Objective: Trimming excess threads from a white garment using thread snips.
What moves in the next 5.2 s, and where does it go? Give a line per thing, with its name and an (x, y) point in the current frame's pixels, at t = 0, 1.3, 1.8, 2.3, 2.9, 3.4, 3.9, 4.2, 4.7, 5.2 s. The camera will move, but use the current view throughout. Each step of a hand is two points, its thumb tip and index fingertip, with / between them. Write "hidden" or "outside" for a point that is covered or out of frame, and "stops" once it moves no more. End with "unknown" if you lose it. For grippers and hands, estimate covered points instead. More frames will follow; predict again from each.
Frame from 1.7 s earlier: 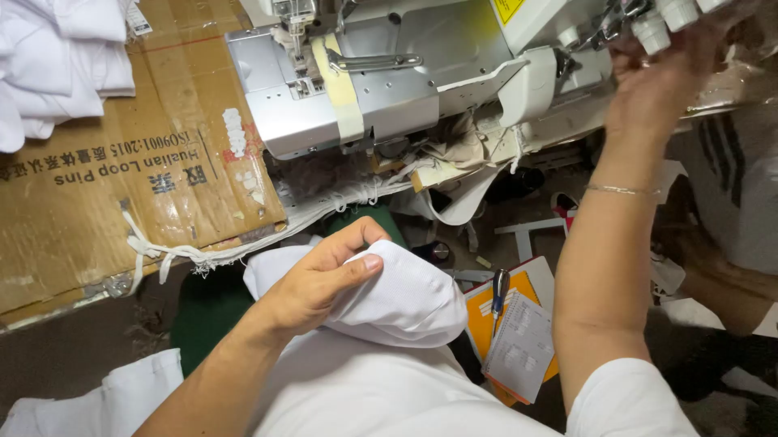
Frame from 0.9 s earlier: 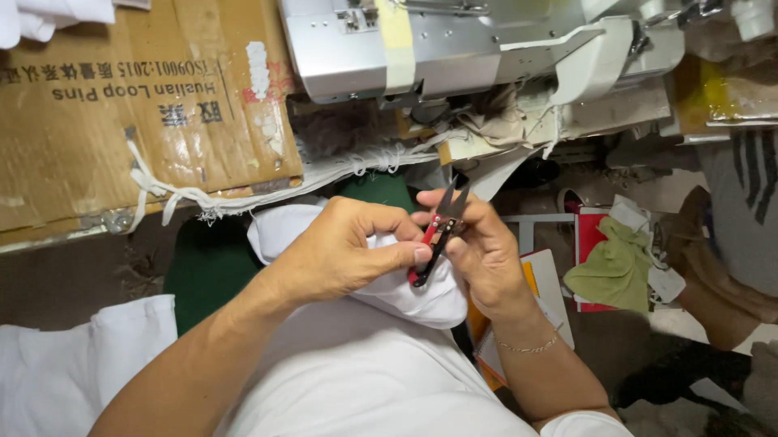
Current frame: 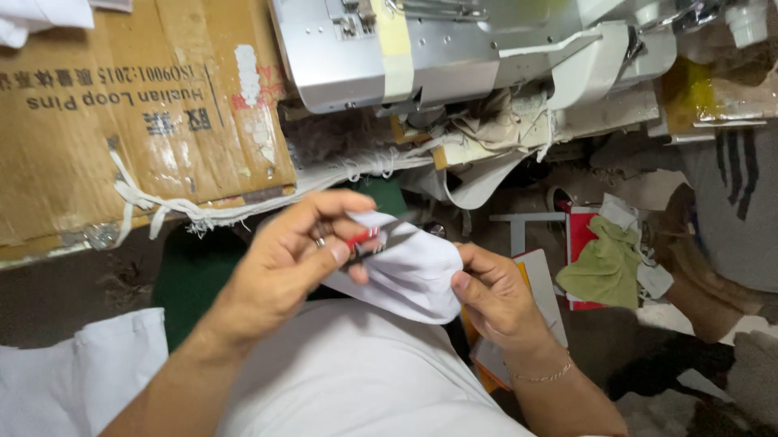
white garment: (395, 269) (346, 290) (349, 281) (353, 277) (334, 249) (336, 249) (334, 236) (353, 290) (348, 283) (347, 281)
red and black thread snips: (365, 243) (358, 262) (318, 243) (326, 206) (348, 307) (358, 299) (345, 280) (357, 244) (321, 227) (321, 224)
left hand: (348, 247)/(369, 208) (376, 272)/(370, 267) (350, 230)/(341, 242) (348, 199)/(334, 210) (382, 332)/(372, 267) (378, 306)/(376, 265) (363, 289)/(361, 240) (381, 253)/(386, 240) (360, 234)/(356, 247) (362, 234)/(358, 247)
right hand: (456, 278)/(437, 267) (390, 313)/(395, 308) (434, 341)/(410, 259) (405, 308)/(394, 299) (426, 280)/(406, 271) (424, 278)/(402, 272) (423, 274)/(402, 272) (418, 284)/(397, 285) (403, 300)/(391, 288) (402, 299)/(391, 286)

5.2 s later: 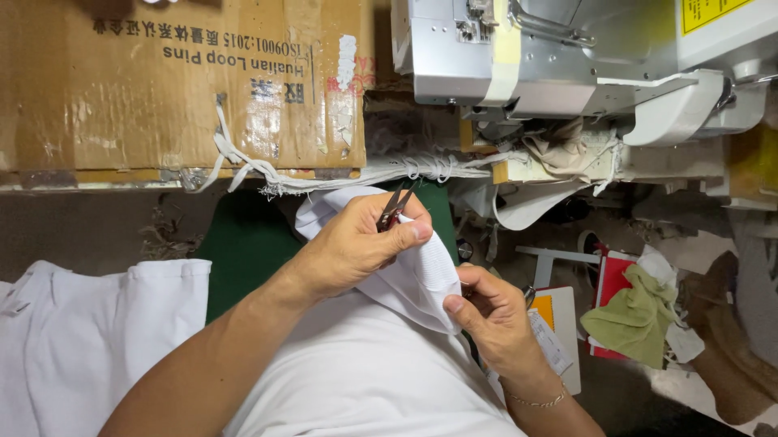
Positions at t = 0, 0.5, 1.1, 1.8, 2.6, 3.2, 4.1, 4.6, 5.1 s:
white garment: (401, 269) (401, 270) (400, 271) (400, 272) (404, 270) (362, 223) (382, 236) stops
red and black thread snips: (391, 210) (392, 209) (392, 204) (390, 204) (405, 218) (418, 253) (409, 288) (414, 281) (414, 280)
left hand: (428, 227)/(421, 239) (430, 227)/(423, 236) (432, 216)/(423, 230) (430, 216)/(420, 229) (442, 230)/(439, 239) (436, 257)/(426, 247) (429, 295)/(432, 257) (432, 286)/(432, 257) (432, 286)/(432, 257)
right hand: (448, 299)/(437, 285) (447, 299)/(437, 283) (446, 302)/(437, 275) (440, 309)/(437, 271) (452, 268)/(439, 265) (451, 269)/(442, 265) (459, 266)/(447, 265) stops

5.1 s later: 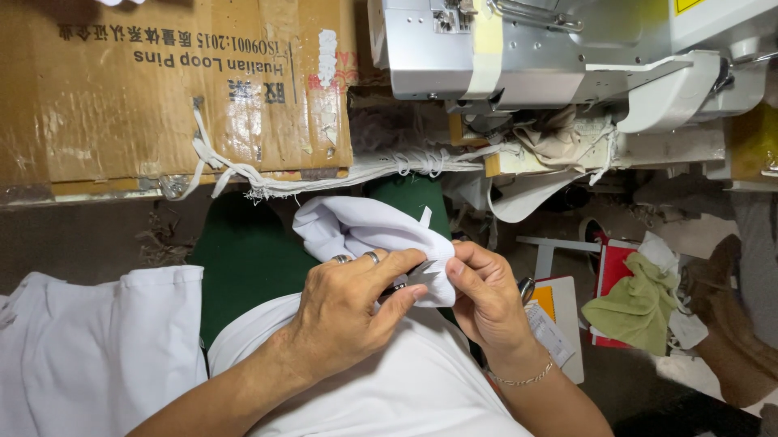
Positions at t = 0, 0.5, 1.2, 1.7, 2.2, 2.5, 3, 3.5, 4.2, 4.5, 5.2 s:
white garment: (371, 234) (371, 236) (371, 238) (372, 237) (371, 235) (370, 235) (370, 236) (368, 237) (389, 253) (350, 222) (361, 243)
red and black thread snips: (402, 282) (402, 283) (407, 286) (408, 282) (407, 279) (406, 279) (406, 280) (404, 288) (366, 261) (378, 273) (411, 297)
left hand: (422, 287)/(421, 257) (422, 290)/(420, 264) (426, 293)/(418, 265) (420, 291)/(419, 267) (419, 289)/(420, 260) (419, 289)/(421, 259) (419, 291)/(421, 263) (425, 299)/(409, 283) (403, 274)/(400, 247) (412, 277)/(421, 240) (402, 303)/(413, 299)
right hand: (452, 264)/(435, 262) (448, 265)/(433, 266) (444, 271)/(431, 268) (447, 272)/(436, 269) (449, 270)/(437, 262) (448, 270)/(438, 260) (445, 272)/(437, 267) (441, 283)/(430, 279) (433, 269)/(426, 270) (433, 271)/(425, 274) (419, 285)/(418, 294)

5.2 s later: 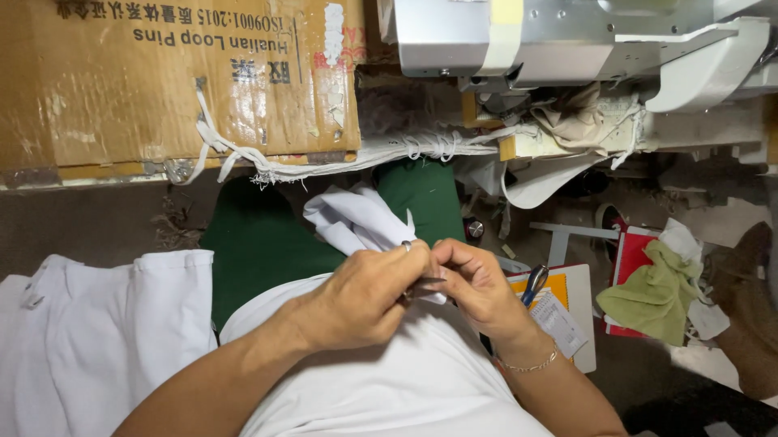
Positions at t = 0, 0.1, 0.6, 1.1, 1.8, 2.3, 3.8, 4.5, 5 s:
white garment: (368, 228) (362, 215) (359, 212) (361, 222) (394, 247) (361, 214) (370, 230) (367, 230) (366, 222)
red and black thread snips: (419, 284) (415, 280) (391, 262) (394, 279) (369, 247) (388, 263) (410, 273) (402, 288) (386, 266)
left hand: (410, 290)/(421, 286) (380, 259)/(394, 257) (407, 263)/(412, 255) (419, 273)/(417, 281) (386, 246)/(381, 247) (406, 268)/(409, 255) (416, 283)/(404, 271) (423, 298)/(401, 293) (403, 277)/(392, 266)
right hand: (428, 272)/(427, 281) (433, 273)/(430, 280) (437, 264)/(431, 274) (435, 269)/(429, 276) (429, 267)/(419, 269) (435, 268)/(422, 266) (438, 264)/(427, 263) (425, 275)/(417, 275) (430, 270)/(421, 270)

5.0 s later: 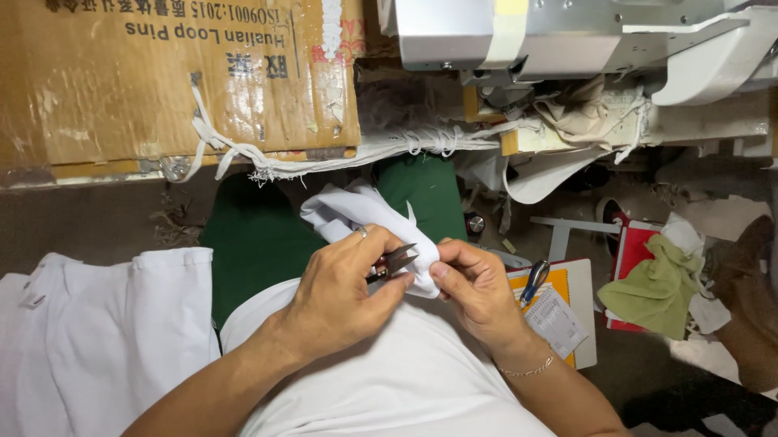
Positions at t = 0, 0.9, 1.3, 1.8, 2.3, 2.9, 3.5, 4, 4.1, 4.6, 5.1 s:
white garment: (368, 218) (390, 231) (374, 222) (370, 224) (370, 222) (370, 223) (370, 223) (370, 222) (370, 222) (370, 220) (387, 253)
red and black thread snips: (389, 263) (382, 245) (382, 268) (399, 264) (407, 257) (413, 261) (398, 266) (403, 265) (403, 265) (382, 248) (348, 217)
left hand: (406, 275)/(394, 264) (388, 253)/(387, 245) (412, 276)/(401, 254) (406, 270)/(411, 252) (407, 266)/(413, 249) (406, 265)/(417, 254) (410, 276)/(409, 251) (412, 275)/(405, 260) (410, 274)/(405, 257) (410, 249)/(419, 245) (383, 220)/(383, 229)
right hand: (433, 267)/(424, 267) (432, 269)/(423, 271) (440, 263)/(429, 264) (440, 260)/(427, 262) (440, 261)/(428, 262) (437, 261)/(427, 264) (437, 261)/(427, 260) (438, 258)/(428, 257) (438, 258)/(427, 257) (442, 278)/(433, 286) (439, 260)/(426, 262)

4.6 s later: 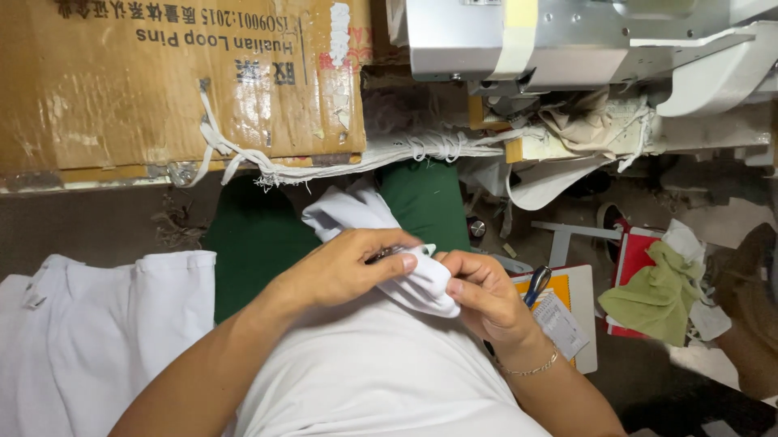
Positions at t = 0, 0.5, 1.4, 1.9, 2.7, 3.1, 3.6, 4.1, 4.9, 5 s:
white garment: (374, 226) (391, 259) (387, 257) (386, 258) (396, 257) (376, 224) stops
red and black thread snips: (387, 254) (352, 222) (353, 209) (354, 212) (358, 218) (391, 270) (413, 277) (417, 273) (420, 270) (414, 274)
left hand: (414, 256)/(423, 251) (387, 225)/(388, 234) (383, 205)/(378, 226) (384, 208)/(381, 223) (391, 230)/(388, 204) (409, 278)/(410, 246) (420, 288)/(416, 265) stops
right hand: (446, 285)/(437, 292) (443, 266)/(430, 268) (432, 290)/(425, 280) (432, 285)/(425, 289) (443, 281)/(434, 283) (452, 269)/(437, 268) (449, 270)/(436, 268) (449, 270)/(435, 263) (446, 270)/(432, 264) (443, 271)/(430, 263)

